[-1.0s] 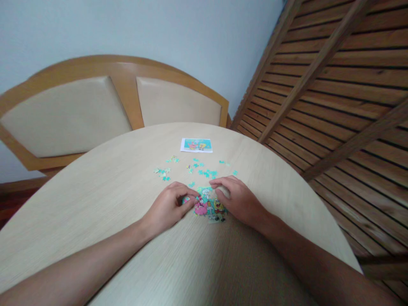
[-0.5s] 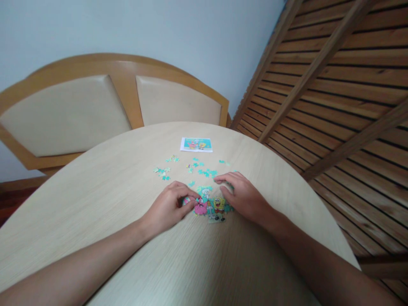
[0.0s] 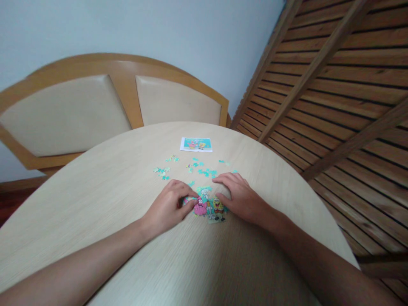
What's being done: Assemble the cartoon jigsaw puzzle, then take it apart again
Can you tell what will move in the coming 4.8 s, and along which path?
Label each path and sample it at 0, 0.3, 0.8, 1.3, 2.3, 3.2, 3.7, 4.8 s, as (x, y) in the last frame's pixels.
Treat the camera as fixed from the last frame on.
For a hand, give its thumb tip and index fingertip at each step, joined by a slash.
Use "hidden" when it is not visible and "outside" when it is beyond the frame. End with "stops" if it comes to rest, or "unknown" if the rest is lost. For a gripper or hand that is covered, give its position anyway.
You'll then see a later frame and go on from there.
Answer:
left hand: (197, 200)/(200, 201) (195, 199)/(198, 199) (195, 202)/(199, 199) (187, 196)/(194, 192) (186, 203)/(192, 201) (190, 200)/(192, 197) (194, 201)/(195, 198) (194, 204)/(198, 202)
right hand: (218, 193)/(212, 182) (212, 198)/(207, 186) (205, 213)/(199, 199) (205, 220)/(195, 203) (210, 209)/(202, 198) (209, 209)/(203, 198) (207, 213)/(199, 202) (207, 213)/(196, 204)

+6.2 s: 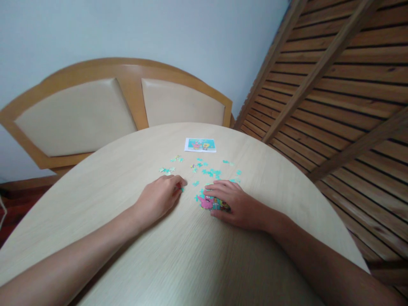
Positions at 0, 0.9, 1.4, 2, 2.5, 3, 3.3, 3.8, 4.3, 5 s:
teal and white puzzle piece: (182, 187) (196, 189) (205, 196) (220, 182) (216, 189) (213, 190) (213, 191) (211, 191) stops
left hand: (178, 189)/(183, 186) (197, 191)/(197, 187) (203, 198)/(203, 192) (206, 221)/(216, 213) (206, 224)/(215, 218) (206, 224)/(215, 218) (206, 223)/(215, 217) (206, 223)/(215, 217) (207, 224)/(217, 219) (190, 190)/(193, 173)
right hand: (211, 214)/(202, 197) (208, 213)/(203, 192) (209, 202)/(206, 199) (221, 185)/(215, 180) (216, 190)/(214, 191) (215, 191)/(212, 191) (215, 193)/(212, 192) (215, 194)/(212, 194) (215, 199)/(211, 199) (214, 199)/(213, 199)

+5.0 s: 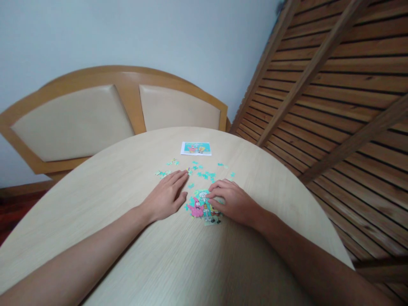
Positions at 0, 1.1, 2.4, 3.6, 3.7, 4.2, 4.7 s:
multicolored puzzle piece: (189, 169) (181, 181) (196, 201) (201, 212) (201, 212) stops
left hand: (185, 192)/(189, 176) (179, 187)/(181, 183) (199, 203)/(196, 196) (194, 206)/(203, 203) (194, 206)/(203, 203) (192, 203)/(202, 203) (192, 202)/(201, 203)
right hand: (209, 201)/(207, 201) (210, 201)/(208, 201) (200, 211)/(198, 204) (205, 221)/(204, 212) (204, 221)/(203, 212) (200, 223)/(200, 211) (198, 220)/(197, 210)

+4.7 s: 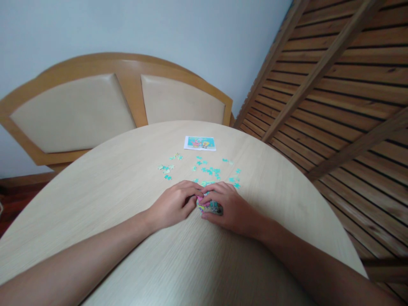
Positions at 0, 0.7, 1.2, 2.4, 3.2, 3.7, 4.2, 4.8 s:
yellow-green patterned puzzle piece: (178, 156) (178, 156) (178, 156) hidden (184, 182) (193, 189) (202, 200) (203, 208)
left hand: (196, 198)/(206, 199) (190, 186)/(197, 186) (184, 174)/(181, 163) (185, 176)/(183, 172) (184, 184)/(187, 179) (196, 193)/(195, 185) (200, 197)/(200, 189) (199, 214)/(209, 200)
right hand: (202, 216)/(202, 206) (201, 217)/(201, 210) (201, 217)/(200, 209) (202, 216)/(200, 207) (203, 217)/(201, 208) (203, 208)/(201, 197) (204, 207)/(205, 199) (210, 213)/(209, 206)

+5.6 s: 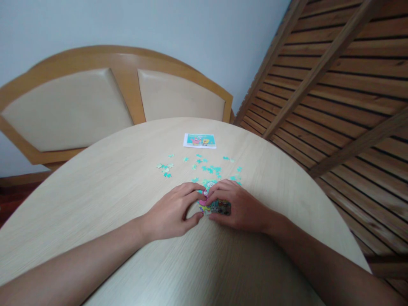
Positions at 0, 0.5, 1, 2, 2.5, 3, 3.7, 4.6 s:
teal puzzle piece: (195, 179) (195, 179) (195, 179) (194, 180) (187, 184) stops
pale green patterned puzzle piece: (161, 167) (161, 167) (161, 167) (161, 167) (161, 167) (166, 168) (175, 173) (182, 171)
left hand: (202, 214)/(209, 202) (201, 214)/(210, 202) (201, 214)/(209, 203) (190, 193)/(194, 183) (183, 186)/(189, 183) (169, 172)/(169, 163) (179, 175)/(181, 174) (180, 176)/(183, 171)
right hand: (210, 217)/(206, 207) (210, 212)/(208, 209) (210, 212)/(211, 213) (227, 180)/(222, 177) (217, 194)/(212, 188) (216, 198)/(210, 191) stops

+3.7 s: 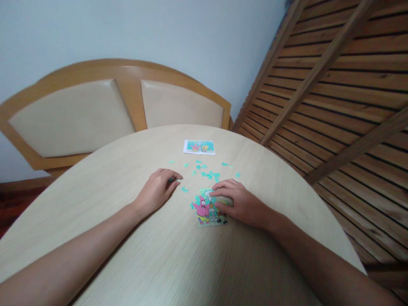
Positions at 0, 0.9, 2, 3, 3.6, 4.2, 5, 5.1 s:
pale green patterned puzzle piece: (175, 179) (182, 177) (204, 206) (198, 212) (195, 213) (194, 213) (192, 225) (192, 225)
left hand: (179, 181)/(181, 179) (180, 182)/(183, 177) (205, 209)/(203, 200) (196, 209)/(201, 211) (196, 213)/(201, 214) (198, 213)/(201, 212) (201, 231)/(210, 226) (202, 230)/(210, 225)
right hand: (215, 203)/(209, 198) (215, 203)/(209, 198) (204, 215)/(209, 207) (209, 217)/(203, 203) (209, 216)/(203, 203) (208, 218)/(203, 204) (241, 174)/(235, 172) (240, 175)/(233, 172)

